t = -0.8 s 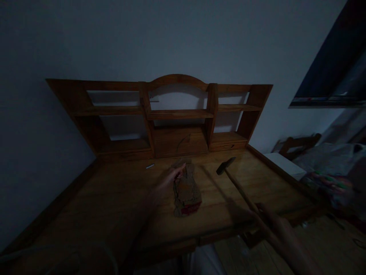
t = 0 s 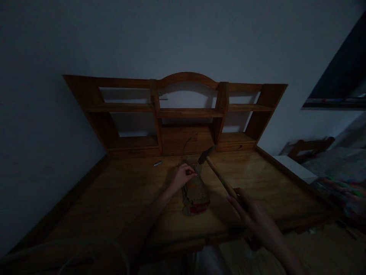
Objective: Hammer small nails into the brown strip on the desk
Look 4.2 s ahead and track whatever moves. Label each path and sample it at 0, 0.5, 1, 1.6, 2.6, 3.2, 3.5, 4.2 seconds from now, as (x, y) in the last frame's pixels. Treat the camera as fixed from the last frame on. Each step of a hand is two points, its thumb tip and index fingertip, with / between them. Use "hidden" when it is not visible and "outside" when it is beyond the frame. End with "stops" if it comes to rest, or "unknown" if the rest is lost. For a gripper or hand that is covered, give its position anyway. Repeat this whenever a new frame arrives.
wooden-handled hammer: (224, 183) (225, 185) (228, 187) (224, 190) (220, 192) stops
right hand: (234, 201)/(230, 190) (234, 203)/(230, 194) (237, 206)/(235, 198) (233, 208)/(231, 202) (229, 210)/(226, 205) (230, 208)/(225, 199) stops

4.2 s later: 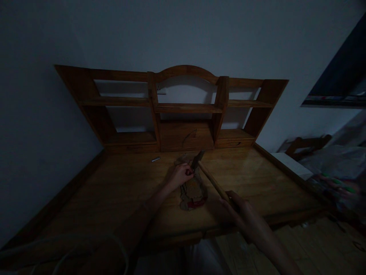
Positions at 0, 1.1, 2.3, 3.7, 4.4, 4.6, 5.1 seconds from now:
wooden-handled hammer: (217, 186) (217, 187) (228, 180) stops
small silver nail: (156, 159) (156, 159) (156, 159) (156, 159) (156, 159) (155, 157) (154, 151)
left hand: (193, 175)/(192, 176) (192, 175)/(191, 175) (193, 167)/(194, 173) (189, 162)/(194, 160) unknown
right hand: (226, 202)/(222, 197) (226, 204)/(220, 197) (231, 189)/(228, 194) stops

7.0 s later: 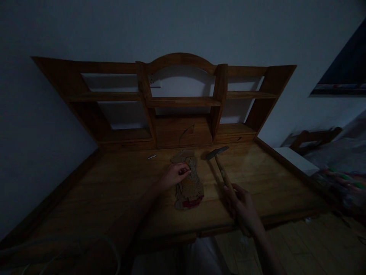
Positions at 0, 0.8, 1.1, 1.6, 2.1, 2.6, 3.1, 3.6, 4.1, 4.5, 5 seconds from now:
wooden-handled hammer: (225, 178) (226, 178) (225, 178) (226, 178) (226, 178) (229, 181) (221, 190) (220, 188) (216, 189) (218, 188) (215, 189)
right hand: (227, 188)/(225, 192) (228, 188)/(225, 192) (227, 189)/(225, 191) (228, 188)/(225, 191) (228, 189)/(225, 191) (232, 192)/(229, 194) (231, 211)/(229, 206) (228, 210)/(224, 203) (226, 209)/(222, 199) (226, 209)/(221, 200) (224, 210)/(222, 205)

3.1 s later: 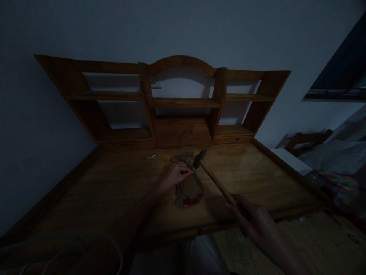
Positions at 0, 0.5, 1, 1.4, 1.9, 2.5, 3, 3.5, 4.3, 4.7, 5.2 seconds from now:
wooden-handled hammer: (221, 187) (220, 185) (216, 187) (217, 185) (215, 187) (216, 187) (214, 187) (215, 188) (215, 187) (214, 188) (230, 172)
right hand: (231, 206)/(228, 202) (227, 206)/(223, 200) (225, 205)/(221, 196) (225, 205)/(221, 197) (224, 206)/(221, 202) (223, 206)/(221, 205) (222, 207)/(221, 206) (223, 206)/(222, 204) (224, 207)/(221, 205) (223, 208)/(221, 205) (235, 187)/(231, 185)

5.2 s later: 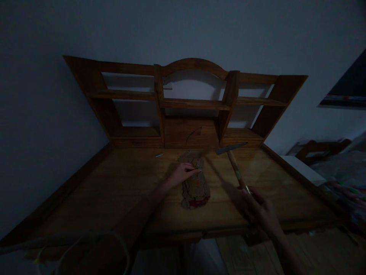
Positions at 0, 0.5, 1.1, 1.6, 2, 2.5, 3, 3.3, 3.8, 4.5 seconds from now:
left hand: (199, 170)/(198, 175) (193, 162)/(196, 167) (196, 166)/(200, 168) (195, 165)/(200, 167) (195, 165)/(200, 168) (196, 166)/(200, 168) (195, 165)/(199, 170) (194, 164)/(199, 169) (197, 169)/(196, 173) (196, 169)/(196, 174)

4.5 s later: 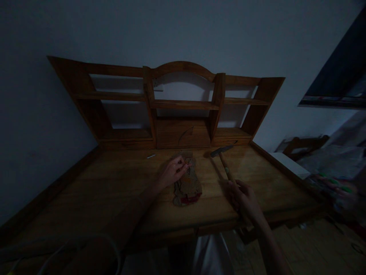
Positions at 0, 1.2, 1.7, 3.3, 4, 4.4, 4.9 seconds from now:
small silver nail: (151, 157) (153, 159) (153, 158) hidden (154, 148) (157, 147) (159, 147)
left hand: (187, 167)/(187, 172) (150, 158)/(151, 160) (150, 159)/(151, 160) unknown

